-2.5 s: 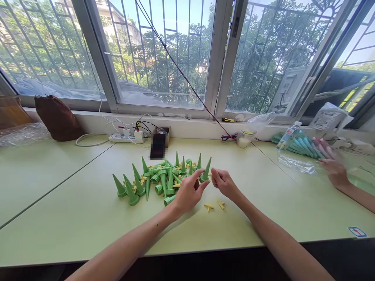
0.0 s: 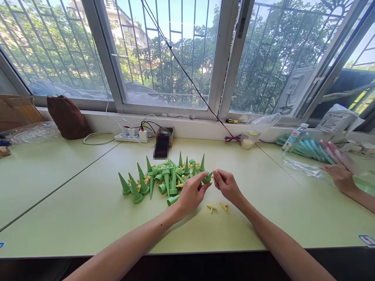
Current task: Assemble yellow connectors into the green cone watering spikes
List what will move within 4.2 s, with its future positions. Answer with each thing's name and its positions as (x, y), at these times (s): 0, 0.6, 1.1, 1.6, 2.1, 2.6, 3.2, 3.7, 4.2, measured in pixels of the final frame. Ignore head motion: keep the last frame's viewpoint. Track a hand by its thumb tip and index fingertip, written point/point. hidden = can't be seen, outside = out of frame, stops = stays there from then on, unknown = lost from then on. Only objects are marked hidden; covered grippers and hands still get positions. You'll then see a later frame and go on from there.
green cone watering spike: (207, 178) (207, 177) (206, 172) (206, 172) (206, 171) (207, 171) stops
left hand: (210, 183)/(210, 177) (208, 183)/(211, 177) (211, 182)/(208, 176) (211, 183)/(210, 177) (212, 181)/(210, 181) (212, 181)/(209, 180) (191, 167)/(190, 170) (190, 194)/(187, 190) (185, 190)/(182, 191)

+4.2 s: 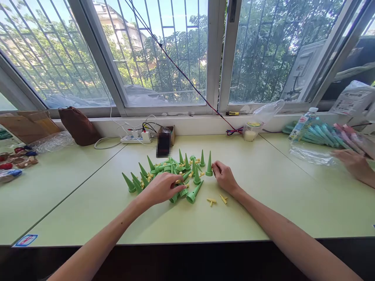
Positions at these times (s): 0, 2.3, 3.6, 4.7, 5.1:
right hand: (213, 164)/(215, 172) (209, 166)/(211, 173) (216, 158)/(216, 165) (214, 164)/(216, 171) (214, 164)/(214, 170)

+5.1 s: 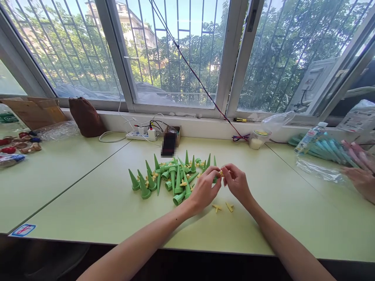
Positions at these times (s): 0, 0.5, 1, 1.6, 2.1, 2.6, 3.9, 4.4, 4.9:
left hand: (220, 178)/(224, 180) (220, 177)/(223, 179) (221, 178)/(224, 177) (219, 176)/(222, 172) stops
right hand: (223, 168)/(222, 174) (222, 170)/(220, 175) (225, 168)/(223, 170) (227, 168)/(226, 170) (231, 167)/(230, 170) (226, 170)/(225, 171) (223, 170)/(222, 178) (222, 172)/(223, 180) (222, 172)/(221, 177)

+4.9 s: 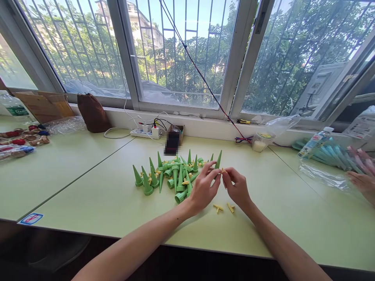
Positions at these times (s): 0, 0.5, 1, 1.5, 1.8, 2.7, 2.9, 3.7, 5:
green cone watering spike: (219, 162) (219, 162) (219, 162) (219, 162) (220, 162) (221, 164) (225, 168) (227, 165) (228, 167)
yellow connector: (221, 172) (222, 172) (222, 172) (221, 172) (222, 173) (224, 174) (226, 178) (229, 170) (230, 176)
green cone watering spike: hidden hidden hidden hidden hidden (210, 162) (210, 162) (210, 162) (221, 166)
left hand: (219, 176)/(223, 173) (219, 176)/(223, 172) (219, 176)/(223, 172) (219, 175)/(222, 173) (220, 176)/(223, 174) (221, 178)/(225, 177) (222, 180)/(226, 179) (240, 208)/(235, 211) (202, 180)/(203, 171)
right hand: (224, 172)/(223, 178) (224, 171)/(224, 180) (224, 171)/(223, 180) (223, 171)/(222, 178) (224, 171)/(225, 182) (226, 171)/(227, 185) (230, 169)/(227, 176) (229, 161)/(232, 168) (223, 161)/(223, 165)

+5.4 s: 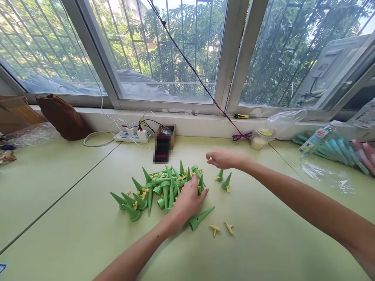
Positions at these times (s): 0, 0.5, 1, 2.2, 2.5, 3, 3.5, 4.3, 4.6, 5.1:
green cone watering spike: (201, 183) (213, 183) (213, 189) (213, 189) (213, 189) hidden hidden hidden hidden hidden
left hand: (205, 189)/(201, 178) (217, 187)/(213, 188) (178, 175)/(178, 172) (174, 178)/(180, 176) (173, 170)/(179, 167) (179, 179)/(177, 176) (179, 179)/(178, 173) (170, 199)/(174, 201) (174, 203)/(175, 207) (183, 197)/(184, 200)
right hand: (207, 163)/(209, 164) (203, 173)/(201, 172) (187, 176)/(187, 176) (190, 181)/(184, 182) (193, 177)/(191, 180) (175, 204)/(172, 184) (187, 186)/(188, 185) (193, 172)/(194, 174) (190, 174)/(194, 175) (208, 202)/(212, 204)

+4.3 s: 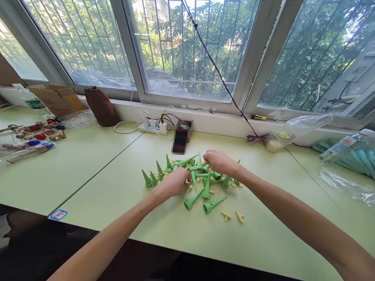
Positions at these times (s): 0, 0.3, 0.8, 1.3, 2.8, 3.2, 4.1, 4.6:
green cone watering spike: (213, 205) (213, 205) (213, 205) (213, 205) (215, 199) (219, 195) (225, 187) (219, 184)
yellow connector: (240, 217) (240, 217) (240, 217) (235, 208) (231, 207) (231, 207) (231, 207) (229, 205)
left hand: (186, 183)/(190, 186) (189, 187)/(190, 192) (197, 183)/(198, 187) (201, 184)/(201, 188) (211, 187)/(212, 192) (222, 183)/(221, 191) (225, 193)/(226, 197) (220, 186)/(220, 192)
right hand: (208, 163)/(209, 165) (205, 164)/(208, 166) (220, 191)/(224, 193) (238, 214)/(234, 210) (226, 191)/(225, 196) (233, 186)/(231, 192) (235, 185)/(236, 196) (229, 209)/(230, 208)

